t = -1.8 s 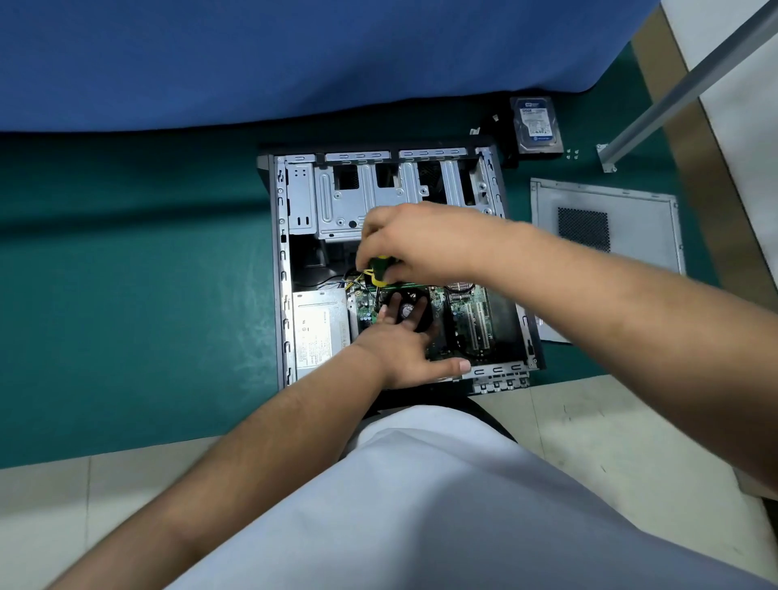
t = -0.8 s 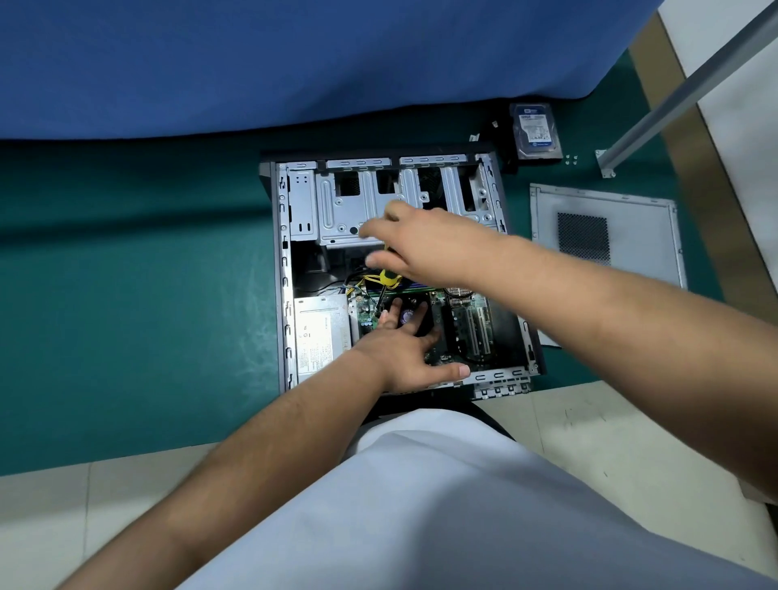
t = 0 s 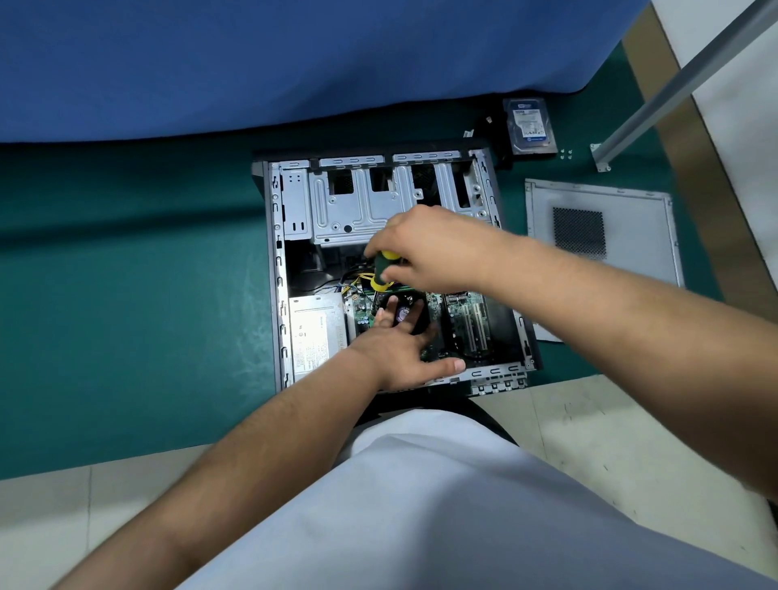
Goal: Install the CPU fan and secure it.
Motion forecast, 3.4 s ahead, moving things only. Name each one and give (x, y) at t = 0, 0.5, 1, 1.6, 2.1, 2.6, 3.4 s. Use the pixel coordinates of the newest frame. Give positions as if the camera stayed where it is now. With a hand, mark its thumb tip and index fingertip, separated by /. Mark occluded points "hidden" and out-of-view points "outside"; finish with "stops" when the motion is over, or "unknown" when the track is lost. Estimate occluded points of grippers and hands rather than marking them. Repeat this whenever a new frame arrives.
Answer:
yellow and green screwdriver: (382, 277) (381, 277) (379, 282) (378, 284) (404, 275) (433, 264) (407, 309)
left hand: (461, 364)/(437, 323) (461, 364)/(438, 323) (460, 364)/(437, 325) (459, 364)/(437, 325) (460, 366)/(443, 326) (416, 339)/(410, 323) (347, 319)/(346, 289)
right hand: (382, 272)/(378, 257) (385, 269)/(362, 260) (378, 282)/(363, 263) (387, 275)/(357, 267) (373, 275)/(378, 244) (441, 250)/(450, 225) (413, 294)/(419, 272)

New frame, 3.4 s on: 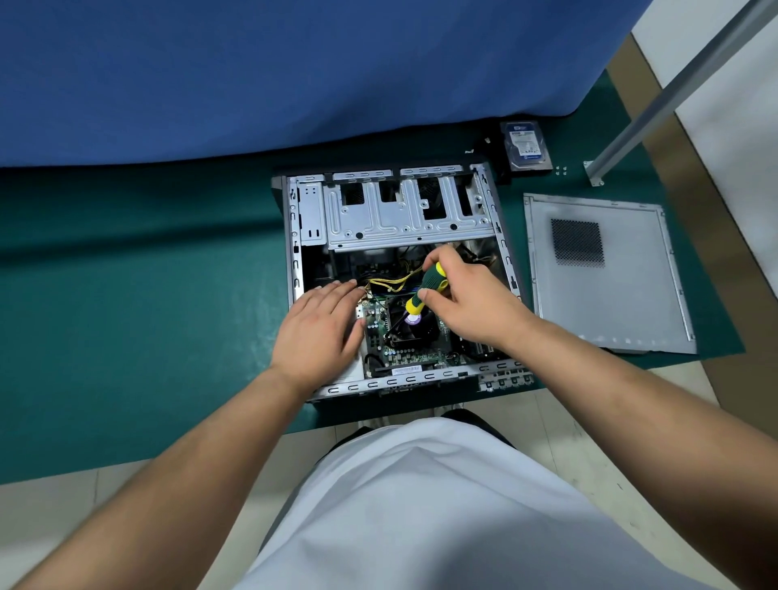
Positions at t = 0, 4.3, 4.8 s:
yellow and green screwdriver: (416, 304) (391, 322) (393, 320)
right hand: (421, 290)/(427, 270) (359, 292)/(404, 296) (367, 289)/(410, 297)

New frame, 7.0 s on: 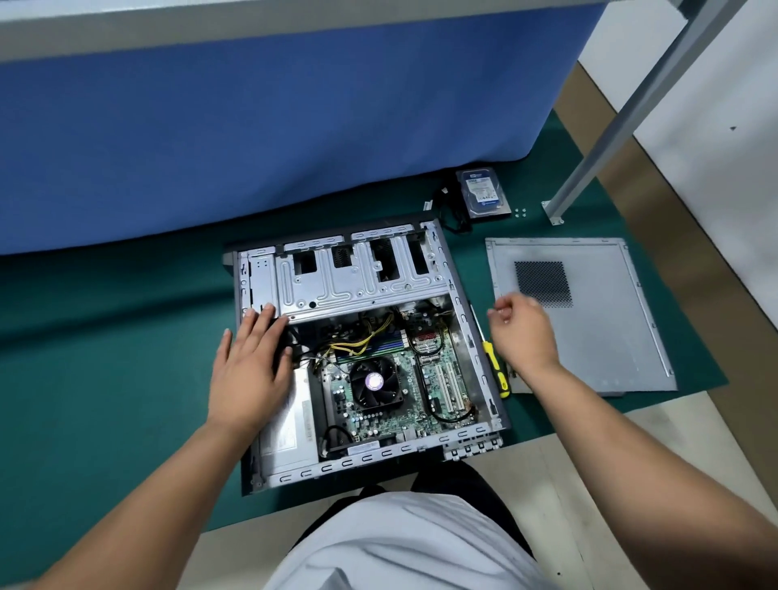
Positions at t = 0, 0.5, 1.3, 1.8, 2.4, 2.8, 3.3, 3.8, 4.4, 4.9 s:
thin CPU fan cable: hidden (305, 356) (321, 336) (310, 340) (305, 345) (316, 354) (329, 363) stops
left hand: (285, 349)/(281, 318) (273, 361)/(277, 323) (298, 343)/(296, 333) (309, 340)/(308, 339) (307, 345)/(303, 343) (286, 344)/(285, 319) (277, 348)/(281, 310) stops
right hand: (494, 310)/(495, 309) (311, 359)/(305, 346) (345, 343)/(339, 343) (317, 337)/(314, 338) (305, 347)/(306, 343) (324, 350)/(326, 352) (337, 366)/(335, 363) stops

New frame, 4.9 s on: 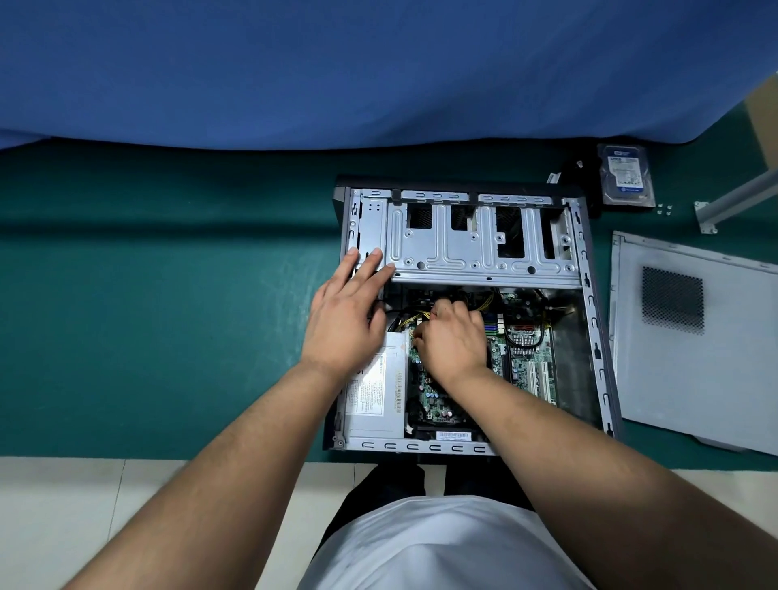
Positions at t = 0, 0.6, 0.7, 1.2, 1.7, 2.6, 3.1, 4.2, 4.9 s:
left hand: (374, 307)/(388, 264) (374, 308)/(387, 263) (375, 308)/(387, 263) (375, 309)/(387, 264) (376, 308)/(388, 265) (423, 338)/(433, 325) (426, 338)/(426, 337) (415, 343)/(395, 346) (407, 349)/(382, 354)
right hand: (423, 336)/(423, 333) (420, 338)/(423, 335) (420, 338)/(423, 336) (423, 338)/(425, 329) (416, 340)/(406, 315) (550, 323)/(543, 326) (550, 325)/(545, 327) (515, 391)/(512, 382) (585, 361)/(607, 285)

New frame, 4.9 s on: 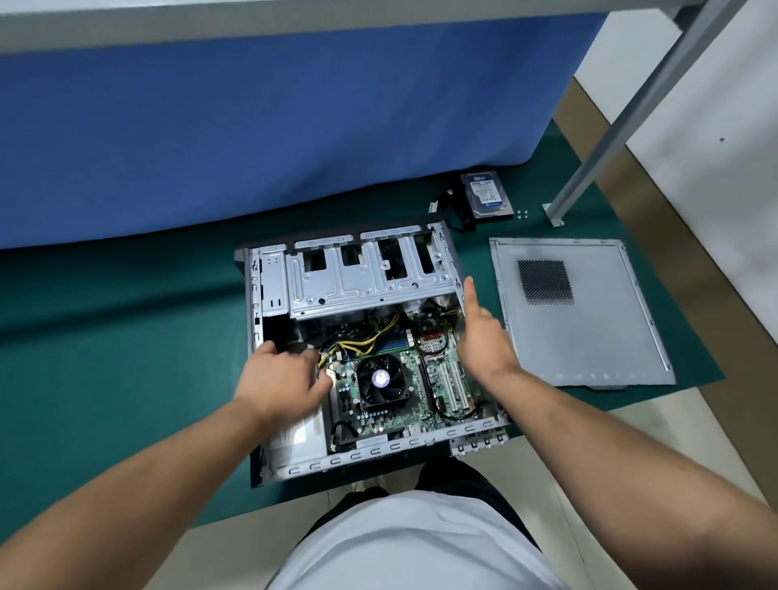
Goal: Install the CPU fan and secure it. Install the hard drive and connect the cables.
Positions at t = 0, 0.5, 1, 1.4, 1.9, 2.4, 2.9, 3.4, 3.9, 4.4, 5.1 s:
black SATA power cable: (452, 202) (452, 202) (452, 202) (448, 217) (478, 209) (408, 176) (397, 116) (386, 250) (380, 257) (387, 260) (370, 268)
left hand: (324, 367)/(305, 378) (359, 293)/(360, 283) (373, 243)/(360, 219) (372, 243)/(360, 221) (404, 236)/(407, 221) (407, 206)/(422, 220) (351, 148)/(379, 138) (335, 245)/(332, 222) (322, 319)/(325, 297) (320, 331)/(320, 303) (317, 333)/(318, 304)
right hand: (476, 342)/(473, 277) (460, 298)/(467, 282) (440, 229)/(436, 220) (452, 233)/(450, 233) (489, 232)/(497, 221) (461, 225)/(468, 207) (444, 200)/(448, 191) (391, 282)/(391, 280) (395, 335)/(389, 321) (392, 324)/(396, 323) (392, 317)/(395, 316)

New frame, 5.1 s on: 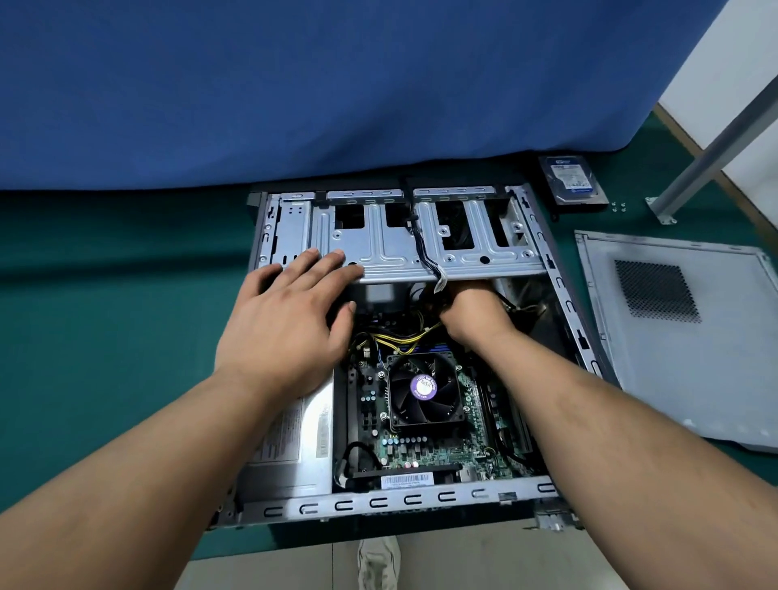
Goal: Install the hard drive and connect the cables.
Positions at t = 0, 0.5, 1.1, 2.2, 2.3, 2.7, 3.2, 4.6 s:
black SATA power cable: (421, 243) (420, 244) (416, 242) (416, 238) (416, 238) (416, 238) (412, 238) (346, 237)
left hand: (345, 301)/(351, 265) (346, 300)/(351, 263) (345, 300)/(352, 262) (346, 305)/(355, 266) (345, 307)/(354, 268) (355, 309)/(357, 272) (412, 178)/(394, 169) (350, 221)/(359, 214)
right hand: (446, 309)/(449, 309) (440, 310)/(443, 306) (444, 313)/(445, 310) (494, 251)/(492, 229) (498, 246)/(506, 215) (510, 237)/(531, 199) stops

